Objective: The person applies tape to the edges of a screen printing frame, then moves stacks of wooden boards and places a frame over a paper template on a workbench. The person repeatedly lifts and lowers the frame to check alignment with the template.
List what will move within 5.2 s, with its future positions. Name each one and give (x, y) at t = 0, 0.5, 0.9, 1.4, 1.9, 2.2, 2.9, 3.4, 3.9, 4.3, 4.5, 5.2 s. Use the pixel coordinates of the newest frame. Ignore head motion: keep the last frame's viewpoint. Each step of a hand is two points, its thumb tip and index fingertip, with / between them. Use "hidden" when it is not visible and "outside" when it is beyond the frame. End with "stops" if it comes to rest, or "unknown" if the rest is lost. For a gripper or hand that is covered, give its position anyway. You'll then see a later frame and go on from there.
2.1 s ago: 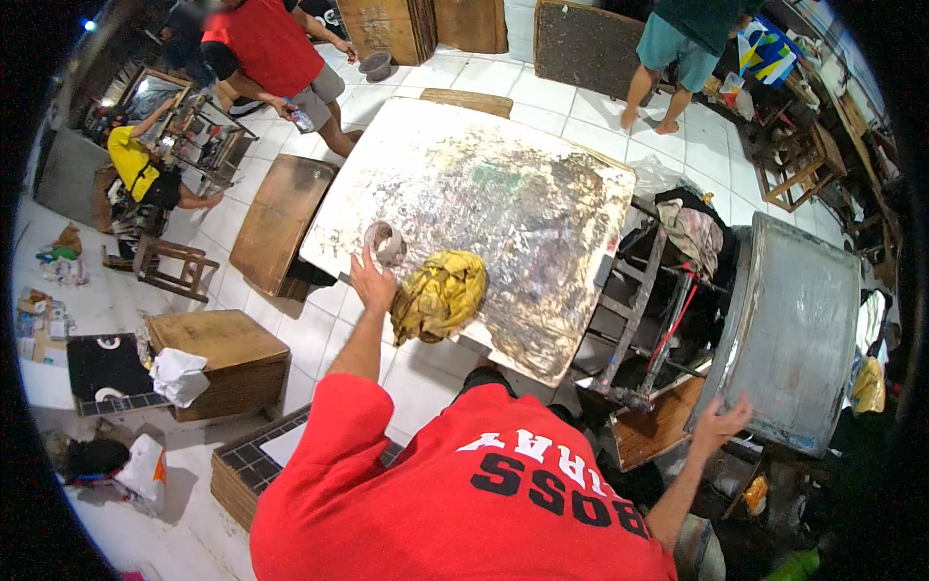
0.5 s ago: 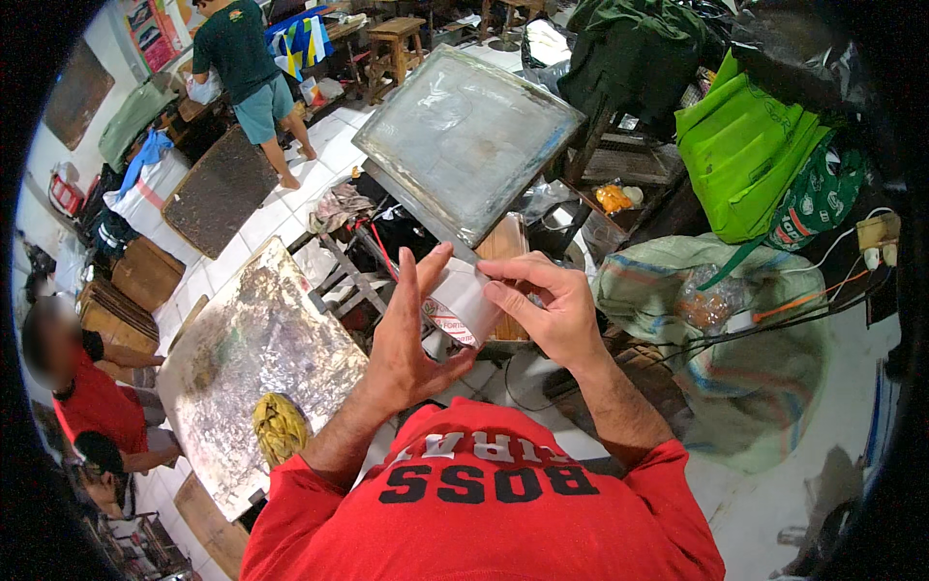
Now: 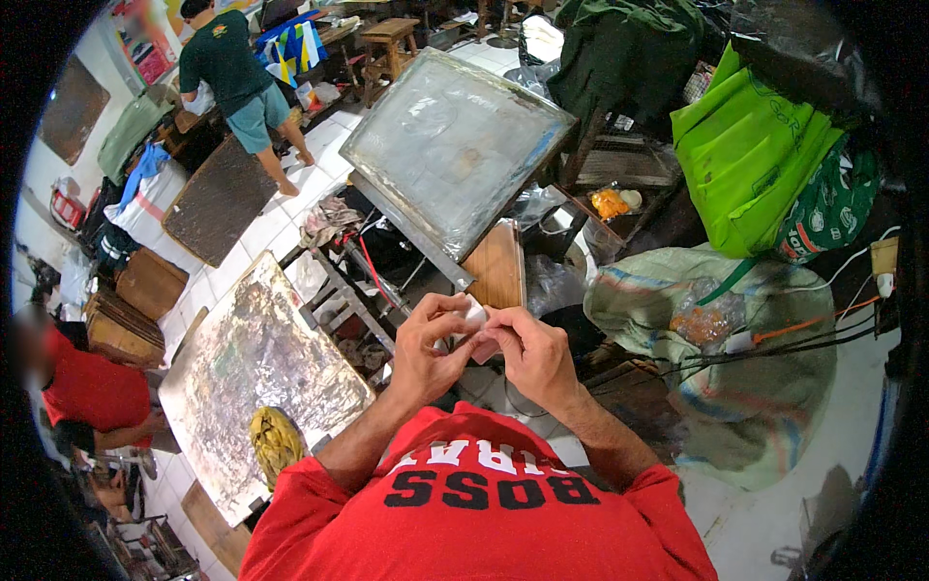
roll of clear tape: (473, 325) (515, 265) (508, 149) (516, 293) (494, 303) stops
strip of clear tape: hidden (436, 216) (354, 166) (364, 140) (406, 104) (423, 79) (500, 115) (503, 117) stops
left hand: (481, 337)/(474, 319) (395, 197)/(390, 204) (263, 138)/(266, 121) (359, 111)/(347, 103) (397, 72)/(396, 82) (421, 79)/(416, 62) (483, 112)/(467, 93) (498, 119)/(456, 92) (515, 131)/(501, 108) (542, 190)/(539, 150) (521, 180)/(509, 143) (501, 171)/(486, 140)
right hand: (494, 329)/(493, 304) (504, 255)/(507, 226) (470, 168)/(481, 158) (504, 307)/(505, 282) (495, 234)/(515, 225) (513, 99)/(544, 83) (522, 137)/(537, 128) (520, 138)/(536, 127) (567, 154)/(580, 146) (587, 195)/(599, 193) (583, 195)/(594, 194) (538, 180)/(518, 179)

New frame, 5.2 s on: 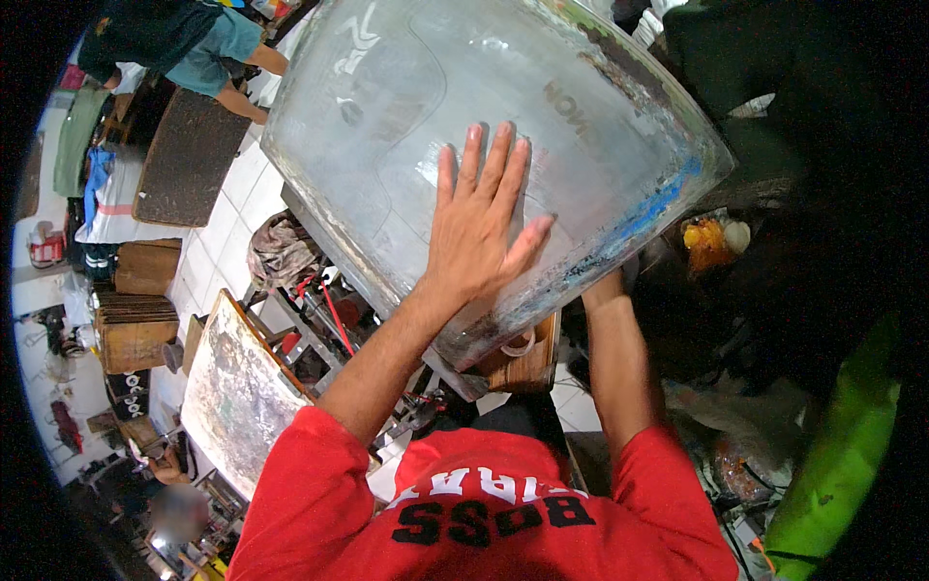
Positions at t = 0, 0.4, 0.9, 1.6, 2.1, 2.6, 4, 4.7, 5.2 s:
screen printing frame: (486, 153) (453, 147) (388, 145) (206, 417) (258, 393) stops
stained yellow cloth: hidden (296, 474) (296, 474) (312, 454) (343, 505) (352, 448) (317, 342) stops
left hand: (544, 222)/(517, 144) (538, 342)/(525, 262) (418, 495)/(388, 487) (322, 475)/(297, 475) (323, 529)/(328, 516) (318, 520)/(317, 497) (357, 443)/(348, 437) (317, 404)/(305, 403) (369, 449)/(352, 446)
right hand: (608, 198)/(572, 179) (637, 257)/(591, 229) (601, 285)/(554, 222) (292, 497)/(275, 487) (311, 480)/(310, 464) (241, 509)/(233, 484) (378, 398)/(375, 386) (394, 353)/(393, 341) (403, 411)/(402, 399)

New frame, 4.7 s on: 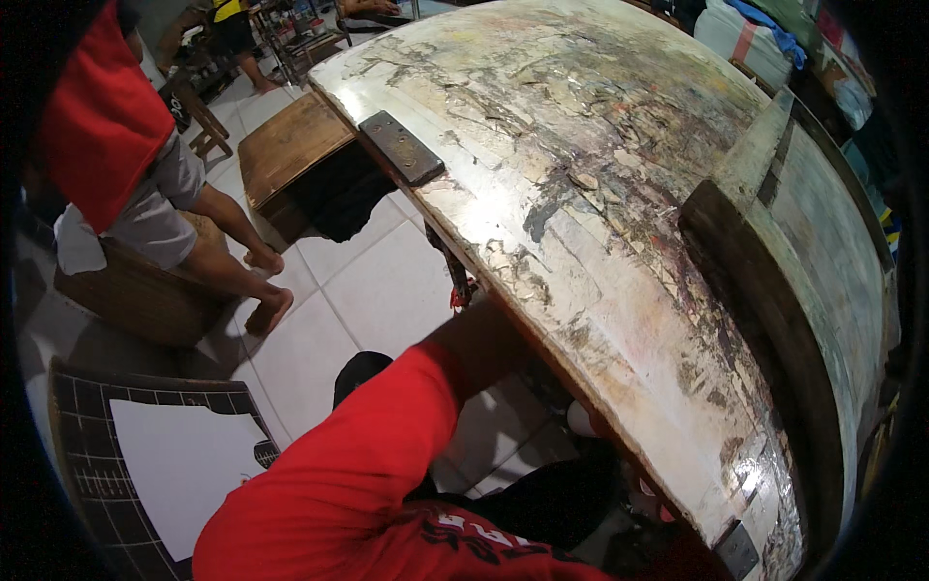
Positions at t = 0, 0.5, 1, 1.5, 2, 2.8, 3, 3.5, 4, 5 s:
bundle of wooden boards with white strap: (174, 465) (174, 465) (174, 465) (174, 465) (174, 465) (218, 564) (219, 564) (215, 559) (277, 553) (242, 423)
left hand: (555, 288)/(557, 259) (465, 395)/(476, 358) (225, 488)/(223, 474) unknown
right hand: (661, 467)/(675, 463) (603, 509)/(615, 500) outside/(492, 543) outside/(306, 556) (103, 506)/(86, 465) (102, 466)/(78, 475) (96, 458)/(81, 472) (88, 452)/(80, 469) (124, 421)/(126, 434) (136, 300)/(141, 299)

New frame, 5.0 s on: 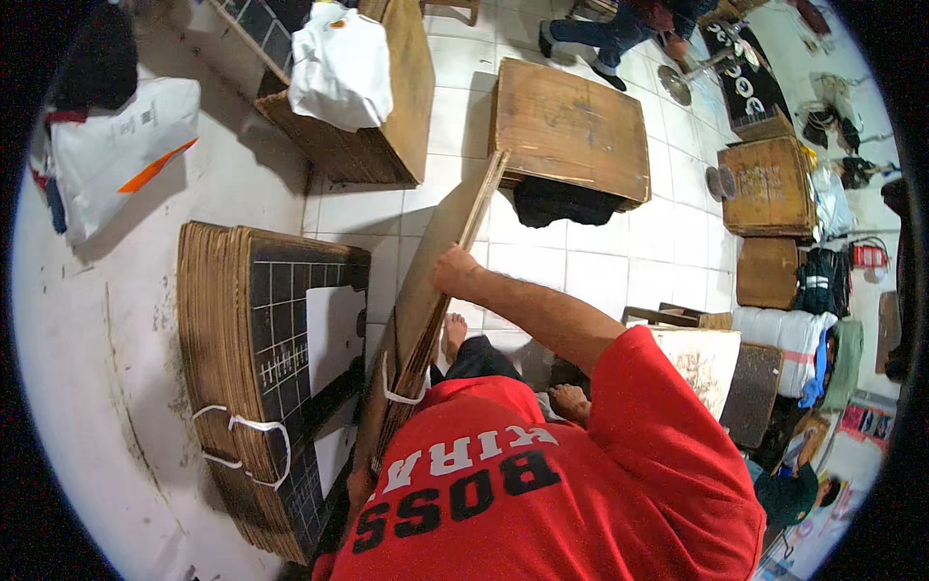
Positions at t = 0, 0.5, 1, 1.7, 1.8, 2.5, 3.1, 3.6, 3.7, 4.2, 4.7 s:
bundle of wooden boards with white strap: (418, 334) (434, 329) (503, 320) (580, 257) (582, 251) (595, 223) (680, 242) (700, 245) (703, 249) (730, 279) (754, 291)
left hand: (374, 470)/(368, 456) (379, 462)/(372, 448) (408, 422)/(404, 400) (486, 248)/(497, 235) (490, 237)/(503, 225) (517, 210)/(517, 195) (647, 236)/(640, 230) (656, 227)/(649, 222) (660, 231)/(652, 224) (705, 230)/(699, 227) (748, 235)/(747, 234)
right hand: (446, 284)/(448, 281) (484, 286)/(482, 281) (597, 296)/(595, 295) (661, 287)/(658, 288) (663, 283)/(661, 284) (684, 248)/(683, 249) (734, 251)/(731, 252) (749, 253)/(748, 255) (753, 256)/(751, 258) (763, 302)/(762, 302) (765, 330)/(763, 331)

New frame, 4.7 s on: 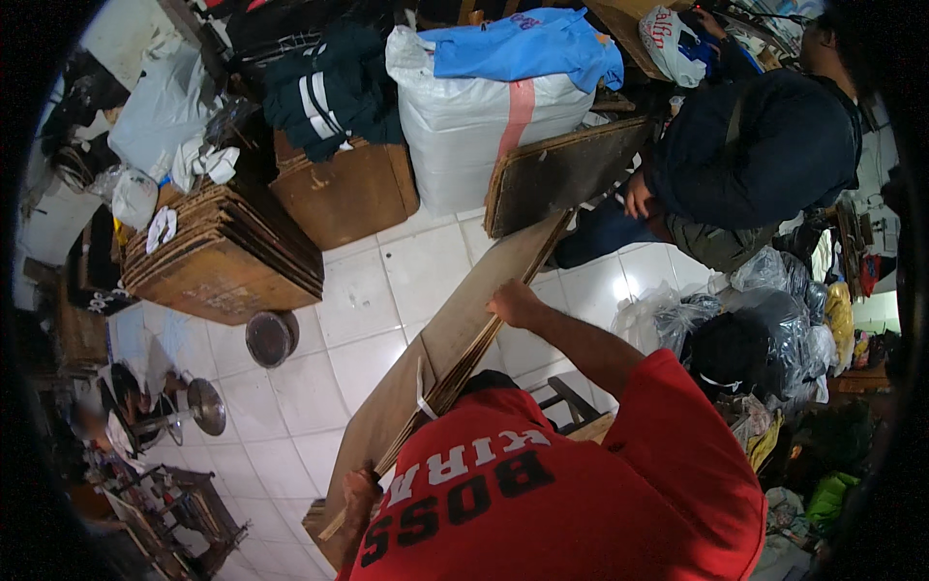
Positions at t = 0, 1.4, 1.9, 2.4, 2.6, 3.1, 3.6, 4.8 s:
bundle of wooden boards with white strap: (431, 363) (484, 262) (525, 217) (511, 193) (507, 176) (495, 159) (419, 219) (419, 219)
left hand: (374, 479)/(371, 471) (379, 328)/(383, 312) (436, 270)/(435, 266) (419, 228)/(419, 227) (407, 193)/(408, 188) (398, 178)/(402, 154) (442, 179)/(455, 151) (543, 399)/(551, 403)
right hand: (498, 311)/(501, 312) (588, 234)/(573, 225) (624, 212)/(608, 203) (619, 189)/(607, 181) (606, 165)/(597, 154) (590, 145)/(588, 121) (535, 302)/(544, 306) (407, 478)/(404, 477)

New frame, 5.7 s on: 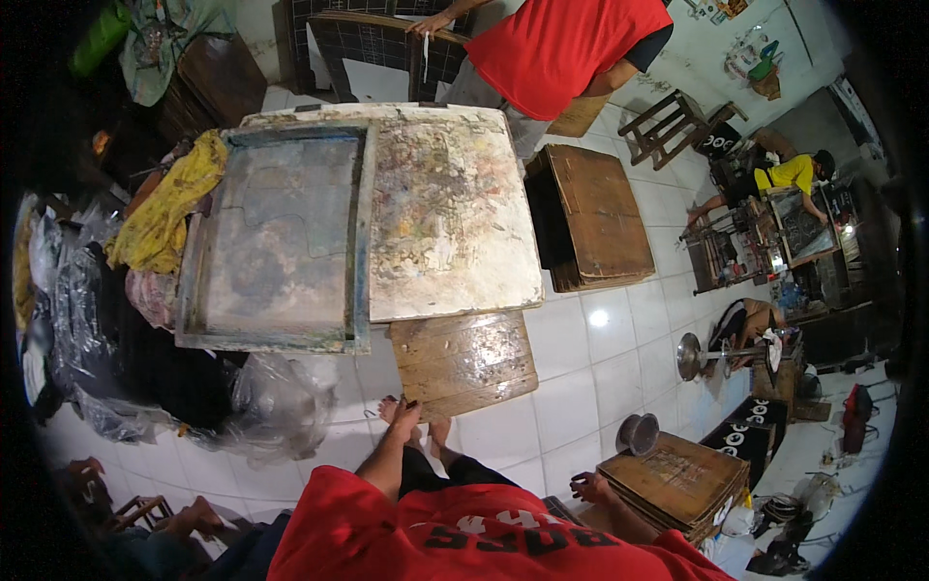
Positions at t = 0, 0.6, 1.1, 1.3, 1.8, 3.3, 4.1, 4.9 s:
left hand: (415, 402)/(410, 396) (331, 412)/(332, 413) (292, 465)/(290, 460) (314, 456)/(313, 450) (418, 423)/(415, 416) (654, 326)/(645, 327) (664, 182)/(656, 181) (642, 176)/(637, 181)
right hand: (567, 483)/(569, 479) (544, 522)/(541, 518) outside outside outside (752, 317)/(749, 312) (722, 203)/(719, 206) (657, 56)/(650, 54)

